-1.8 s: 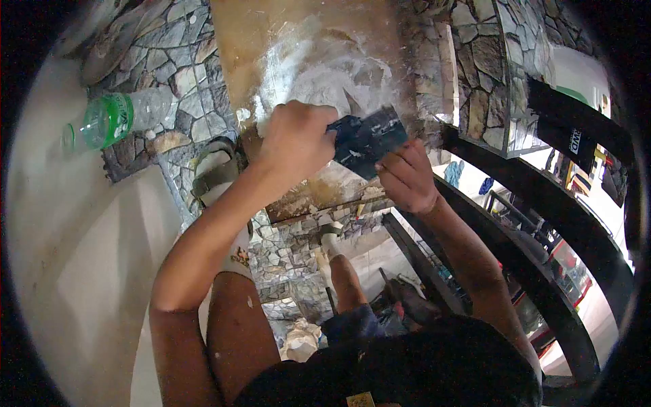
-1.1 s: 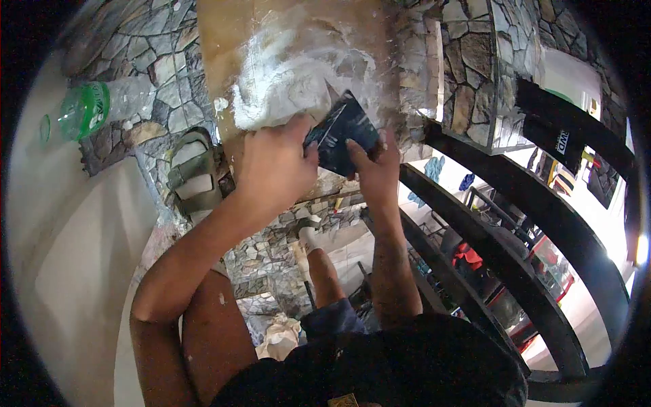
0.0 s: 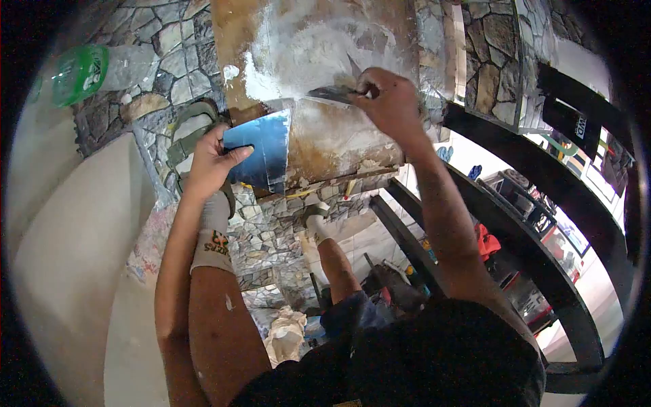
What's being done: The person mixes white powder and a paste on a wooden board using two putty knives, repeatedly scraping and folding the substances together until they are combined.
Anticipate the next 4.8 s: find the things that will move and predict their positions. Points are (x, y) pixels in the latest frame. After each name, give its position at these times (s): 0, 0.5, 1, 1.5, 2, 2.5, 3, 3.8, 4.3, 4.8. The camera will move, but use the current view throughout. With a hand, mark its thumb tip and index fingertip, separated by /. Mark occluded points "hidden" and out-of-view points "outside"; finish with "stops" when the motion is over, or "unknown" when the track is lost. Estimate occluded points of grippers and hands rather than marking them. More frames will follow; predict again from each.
shiny blue putty knife: (260, 151) (263, 153) (264, 157) (346, 112) (323, 74) (261, 136) (258, 142) stops
dark blue putty knife: (336, 95) (333, 109) (341, 111) (366, 98) (365, 114) (336, 122) (345, 99) (340, 92) (339, 92) (350, 83)
left hand: (249, 149)/(242, 141) (252, 152)/(243, 133) (257, 154)/(250, 142) (339, 106)/(329, 97) (318, 78)/(300, 69) (246, 128)/(235, 119) (247, 134)/(232, 126) (246, 133)/(239, 121) stops
right hand: (356, 94)/(368, 87) (359, 112)/(346, 104) (360, 111)/(355, 106) (367, 124)/(362, 125) (387, 127)/(378, 118) (355, 136)/(340, 125) (370, 115)/(353, 105) (367, 114)/(346, 100) (367, 109)/(341, 96) (368, 93)/(345, 83)

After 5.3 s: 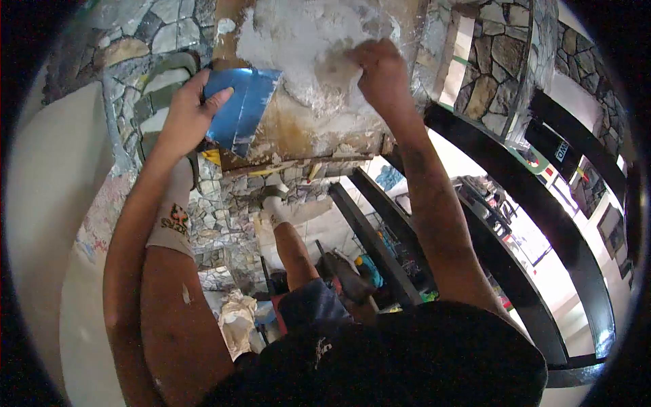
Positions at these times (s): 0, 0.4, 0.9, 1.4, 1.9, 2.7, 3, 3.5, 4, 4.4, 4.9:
shiny blue putty knife: (242, 106) (238, 106) (239, 109) (238, 107) (236, 108) (238, 109) (240, 111) (239, 109) (320, 83) (355, 68) (328, 67)
dark blue putty knife: (352, 55) (332, 68) (328, 65) (353, 55) (338, 55) (333, 71) (326, 69) (327, 82) (376, 89) (364, 95) (375, 100)
left hand: (228, 91)/(219, 80) (227, 89)/(219, 75) (231, 93)/(225, 77) (223, 93)/(218, 79) (220, 93)/(215, 84) (226, 93)/(218, 79) (227, 95)/(217, 78) (227, 92)/(220, 81) (319, 80)/(304, 51) (348, 78)/(340, 60) (328, 66)/(310, 52)
right hand: (365, 69)/(348, 54) (357, 80)/(333, 66) (350, 77)/(330, 63) (341, 74)/(335, 65) (349, 70)/(330, 57) (343, 89)/(320, 73) (346, 84)/(327, 70) (346, 96)/(327, 83) (378, 85)/(388, 87) (373, 87)/(371, 89) (383, 109)/(390, 106)

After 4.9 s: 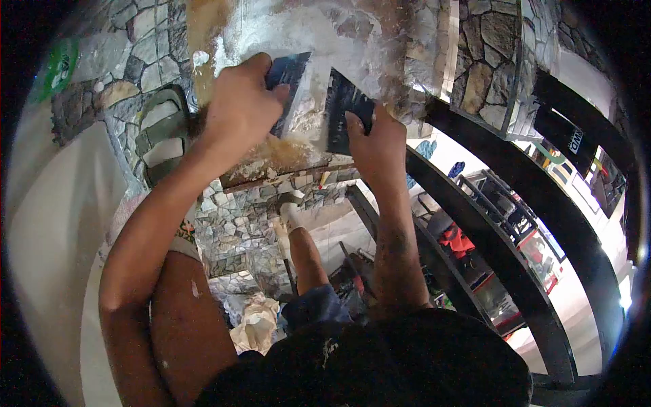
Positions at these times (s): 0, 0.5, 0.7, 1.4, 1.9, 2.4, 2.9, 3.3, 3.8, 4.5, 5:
shiny blue putty knife: (288, 86) (322, 94) (300, 78) (261, 78) (267, 75) (265, 79) (274, 79) (280, 97) (309, 87) (268, 91) (217, 123)
dark blue putty knife: (347, 110) (343, 92) (318, 116) (363, 113) (294, 114) (291, 105) (303, 75) (325, 74) (353, 90) (365, 135) (334, 101)
left hand: (287, 86)/(268, 75) (315, 90)/(305, 82) (299, 81)/(290, 74) (255, 67)/(236, 57) (264, 84)/(249, 77) (260, 88)/(252, 87) (268, 97)/(253, 100) (265, 102)/(253, 102) (290, 92)/(292, 81) (255, 90)/(244, 72) (202, 122)/(201, 108)
right hand: (356, 118)/(364, 113) (345, 119)/(334, 115) (346, 140)/(333, 134) (361, 127)/(376, 122) (301, 144)/(308, 114) (305, 135)/(306, 119) (311, 91)/(312, 70) (335, 96)/(337, 78) (362, 125)/(357, 118) (371, 142)/(376, 139) (334, 101)/(338, 98)

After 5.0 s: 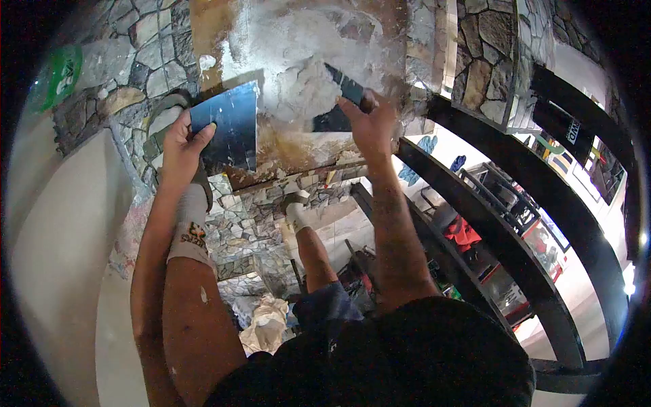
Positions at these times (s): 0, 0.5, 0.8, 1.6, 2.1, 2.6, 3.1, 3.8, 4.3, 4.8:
dark blue putty knife: (342, 102) (316, 104) (324, 123) (316, 125) (360, 110) (356, 105) (344, 99) (306, 108) (305, 107) (303, 102)
left hand: (213, 126)/(211, 111) (212, 128)/(210, 116) (213, 128)/(213, 115) (214, 127)/(210, 113) (199, 129)/(196, 118) (201, 126)/(197, 116) (203, 130)/(203, 119) (215, 127)/(213, 117) stops
right hand: (342, 102)/(346, 98) (356, 124)/(332, 108) (346, 142)/(328, 126) (340, 139)/(322, 128) (317, 129)/(313, 122) (316, 126)/(317, 123) (309, 124)/(306, 120) (316, 116)/(296, 108) (316, 116)/(298, 107) (311, 113)/(293, 103)

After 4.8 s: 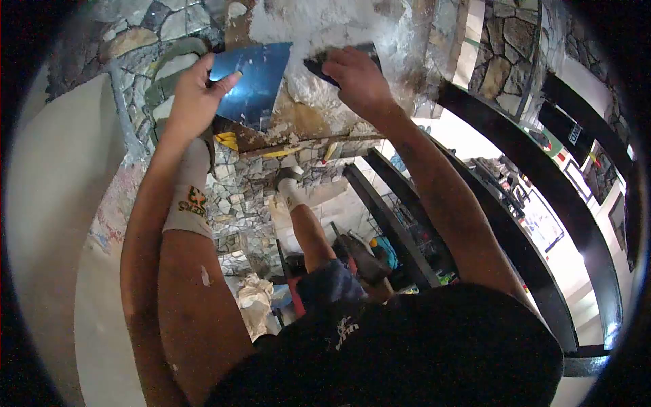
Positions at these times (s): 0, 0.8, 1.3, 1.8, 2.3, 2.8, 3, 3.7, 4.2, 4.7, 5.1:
shiny blue putty knife: (250, 83) (252, 84) (251, 81) (252, 82) (324, 74) (345, 70) (360, 60) (356, 43) (357, 83) (322, 21) (288, 15)
dark blue putty knife: (336, 63) (330, 65) (337, 59) (341, 55) (379, 90) (389, 98) (393, 114) (403, 103) (387, 84) (310, 127) (323, 84)
left hand: (240, 76)/(236, 67) (237, 73)/(232, 63) (238, 72)/(236, 62) (239, 76)/(236, 65) (319, 64)/(311, 43) (342, 69)/(332, 56) (357, 59)/(343, 51) (351, 49)/(339, 39) (354, 79)/(347, 68) (318, 11)/(315, 8) (277, 5)/(274, 2)
right hand: (342, 75)/(325, 63) (351, 71)/(333, 58) (348, 68)/(330, 57) (355, 72)/(338, 59) (385, 89)/(384, 83) (399, 104)/(404, 107) (397, 129)/(404, 120) (405, 113)/(416, 110) (384, 92)/(395, 94) (298, 153)/(301, 145) (336, 101)/(339, 93)

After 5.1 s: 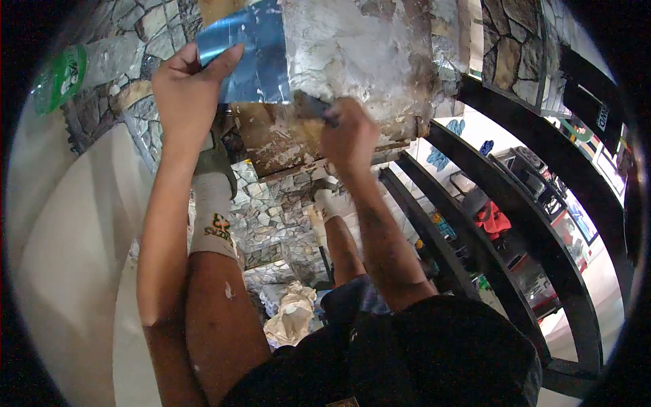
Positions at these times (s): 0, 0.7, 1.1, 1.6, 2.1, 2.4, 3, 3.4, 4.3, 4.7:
shiny blue putty knife: (250, 56) (274, 126) (270, 116) (270, 111) (270, 110) (266, 110) (265, 109) (267, 109) (275, 121) (270, 108)
dark blue putty knife: (317, 107) (335, 99) (349, 85) (345, 77) (341, 84) (350, 90) (347, 90) (331, 78) (316, 72) (347, 92)
left hand: (236, 51)/(233, 47) (264, 119)/(266, 108) (261, 117)/(259, 102) (263, 120)/(259, 103) (260, 118)/(260, 103) (258, 115)/(254, 100) (256, 116)/(254, 100) (256, 117)/(254, 101) (265, 128)/(264, 114) (262, 121)/(260, 106)
right hand: (335, 121)/(335, 113) (363, 119)/(348, 107) (379, 101)/(360, 88) (373, 95)/(356, 81) (369, 91)/(351, 83) (363, 105)/(351, 98) (354, 103)/(345, 95) (350, 87)/(337, 79) (344, 83)/(336, 76) (362, 104)/(349, 96)

